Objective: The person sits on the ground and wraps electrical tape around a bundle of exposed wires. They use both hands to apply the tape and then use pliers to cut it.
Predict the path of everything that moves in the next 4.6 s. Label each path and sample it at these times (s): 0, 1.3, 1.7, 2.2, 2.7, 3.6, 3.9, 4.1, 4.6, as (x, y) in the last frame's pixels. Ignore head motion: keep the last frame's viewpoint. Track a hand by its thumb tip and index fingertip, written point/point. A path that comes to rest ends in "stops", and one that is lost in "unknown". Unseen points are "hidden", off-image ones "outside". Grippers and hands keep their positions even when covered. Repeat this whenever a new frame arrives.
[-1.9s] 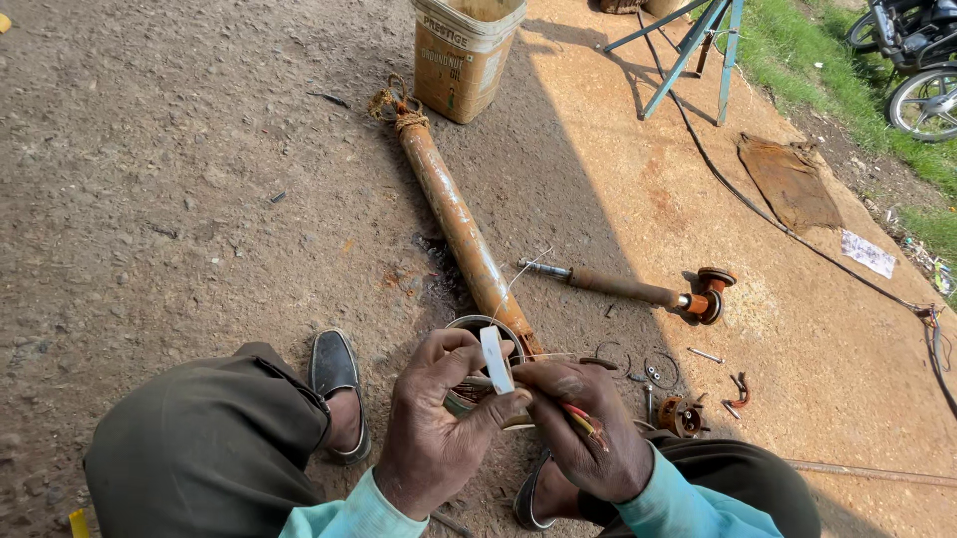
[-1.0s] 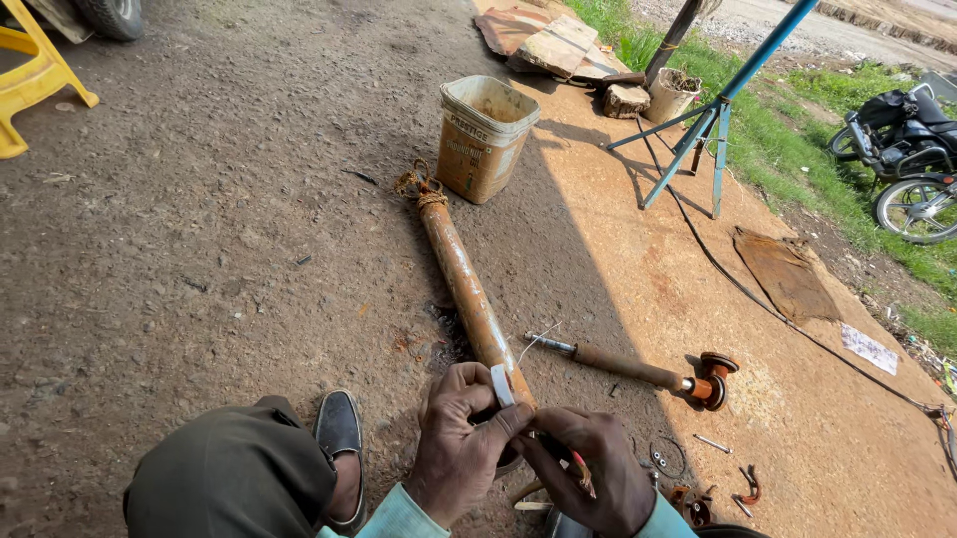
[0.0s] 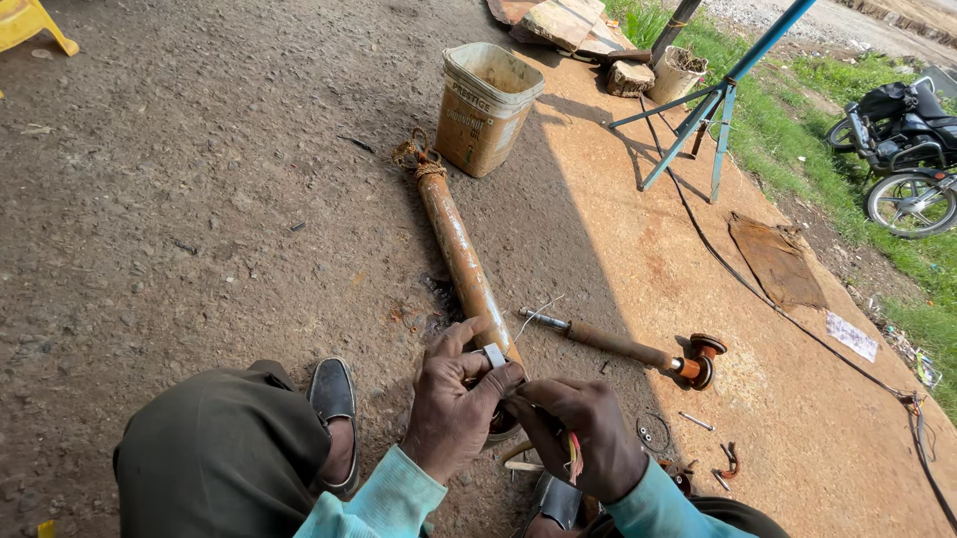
white electrical tape roll: (495, 360) (505, 410) (492, 352) (497, 402) (504, 391) (482, 359) (475, 407) (475, 404) (477, 359)
bundle of electrical wires: (547, 423) (519, 380) (526, 405) (527, 377) (528, 390) (515, 402) (505, 388) (517, 376) (508, 387)
left hand: (522, 373)/(512, 376) (491, 374)/(483, 383) (509, 366)/(504, 361) (503, 388)/(500, 384) (508, 353)/(505, 363) (492, 368)/(489, 379) (470, 363)/(472, 365) (478, 398)/(471, 392) (479, 361)/(485, 375)
right hand: (520, 419)/(515, 402) (519, 385)/(517, 383) (508, 405)/(501, 393) (521, 380)/(520, 387) (512, 388)/(512, 374) (511, 404)/(511, 394) (511, 395)/(502, 378) (512, 380)/(511, 380) (505, 396)/(501, 382)

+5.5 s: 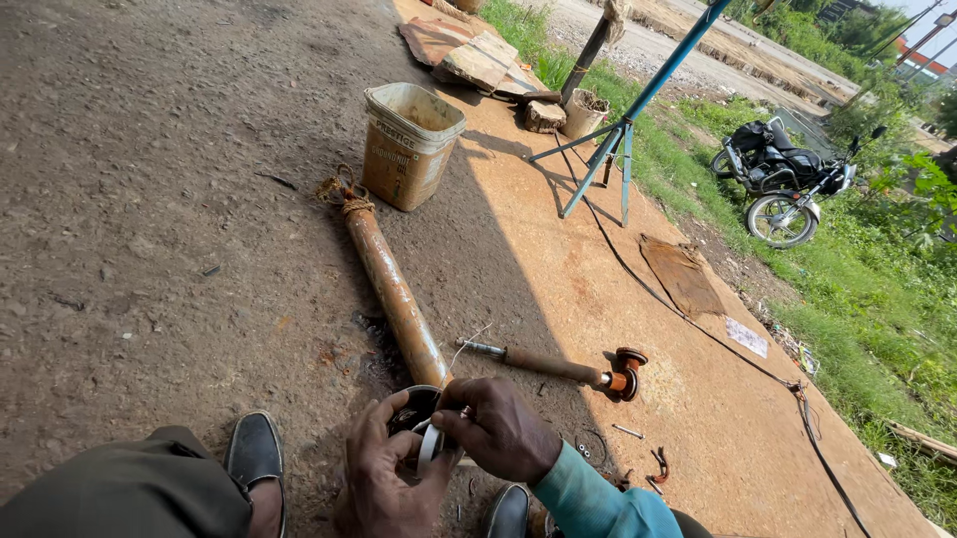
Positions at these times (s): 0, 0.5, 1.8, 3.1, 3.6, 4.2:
white electrical tape roll: (431, 445) (418, 420) (434, 437) (421, 403) (440, 441) (427, 431)
bundle of electrical wires: (440, 418) (444, 453) (441, 425) (458, 435) (443, 422) (431, 411)
left hand: (448, 455)/(428, 438) (434, 423)/(434, 442) (428, 404)/(428, 427) (446, 422)/(427, 419) (433, 403)/(429, 430) (439, 442)/(425, 449)
right hand: (439, 420)/(439, 424) (436, 465)/(434, 453) (443, 430)/(436, 411) (446, 451)/(441, 436) (443, 428)/(438, 414) (439, 413)/(433, 408)

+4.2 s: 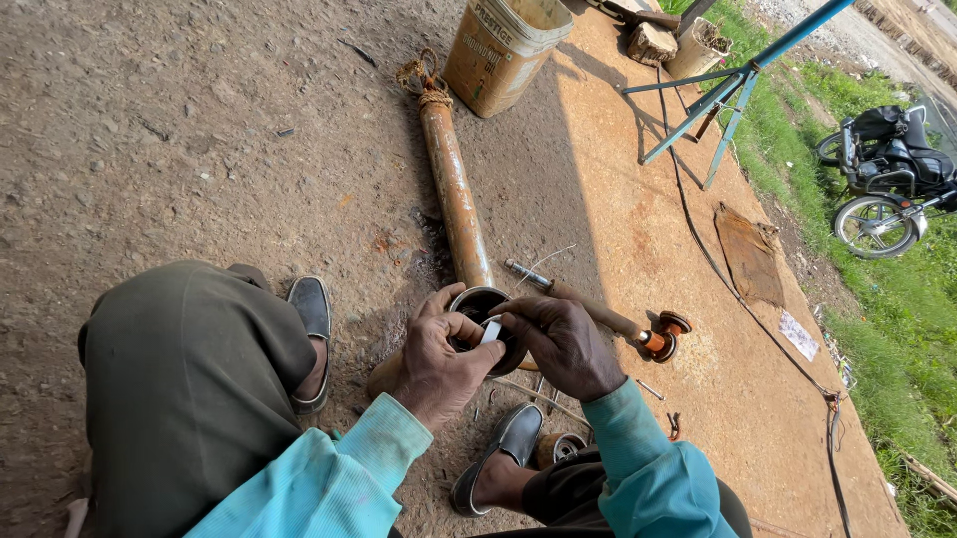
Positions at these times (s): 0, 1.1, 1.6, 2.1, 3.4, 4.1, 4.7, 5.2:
white electrical tape roll: (490, 335) (477, 325) (467, 305) (495, 341) (483, 325) (484, 335) (502, 342) (507, 343)
bundle of electrical wires: (499, 317) (511, 322) (514, 333) (526, 325) (507, 311) (506, 336) (503, 325) (493, 322)
left hand: (499, 347)/(484, 350) (490, 350)/(475, 312) (472, 329)/(467, 313) (493, 313)/(490, 327) (479, 297)/(460, 323) (489, 317)/(485, 311) (484, 322)/(488, 318) (470, 324)/(485, 327)
right hand: (508, 321)/(500, 315) (512, 332)/(502, 326) (518, 337)/(507, 329) (519, 332)/(517, 316) (502, 321)/(487, 310) (501, 344)/(493, 327) (509, 327)/(508, 312) (500, 316)/(498, 316)

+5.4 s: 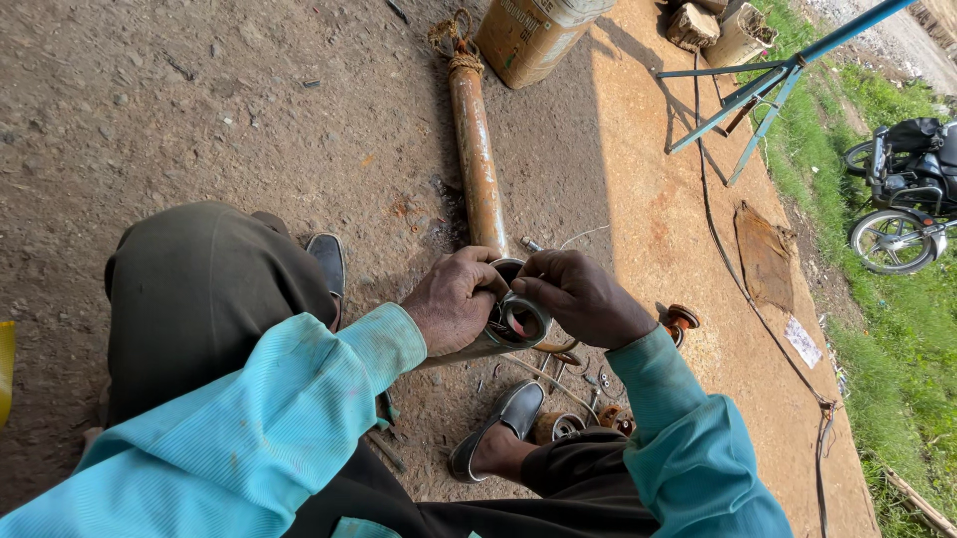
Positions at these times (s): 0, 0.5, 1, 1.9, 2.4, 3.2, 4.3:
white electrical tape roll: (520, 320) (519, 319) (490, 288) (513, 279) (536, 320) (519, 313) (508, 304)
bundle of electrical wires: (510, 290) (512, 290) (520, 295) (537, 309) (544, 308) (519, 289) (528, 308)
left hand: (489, 294)/(500, 294) (531, 345)/(515, 338) (510, 303)/(504, 310) (515, 301)/(507, 299) (529, 306)/(526, 306) (529, 325)/(493, 310) (533, 324)/(502, 279)
right hand: (517, 287)/(516, 292) (521, 281)/(507, 286) (524, 285)/(506, 292) (525, 316)/(523, 302) (544, 275)/(537, 272) (526, 289)/(518, 286) (528, 300)/(513, 313)

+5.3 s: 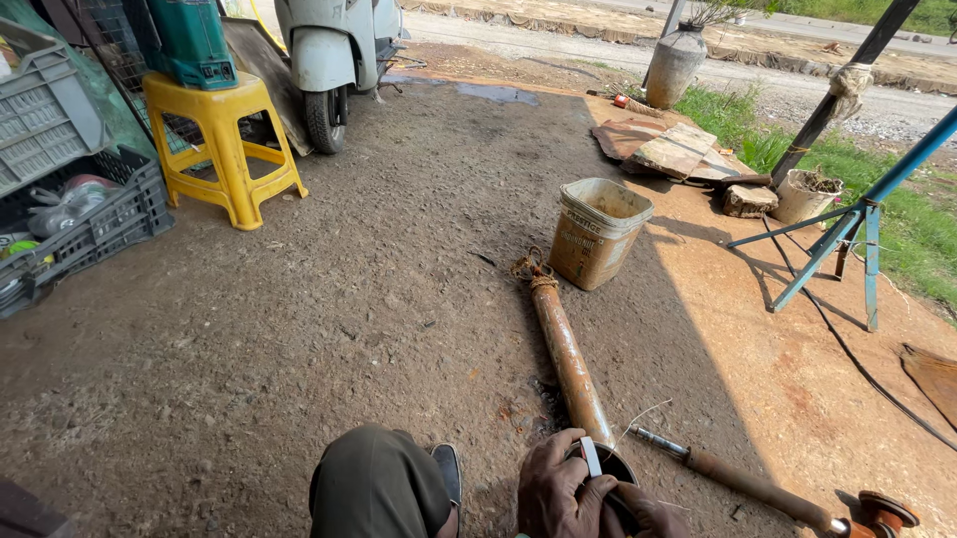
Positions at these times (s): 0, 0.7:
white electrical tape roll: (589, 457) (523, 394)
left hand: (611, 482)/(591, 476) (545, 414)/(528, 408)
right hand: (613, 522)/(611, 512) (591, 525)/(598, 503)

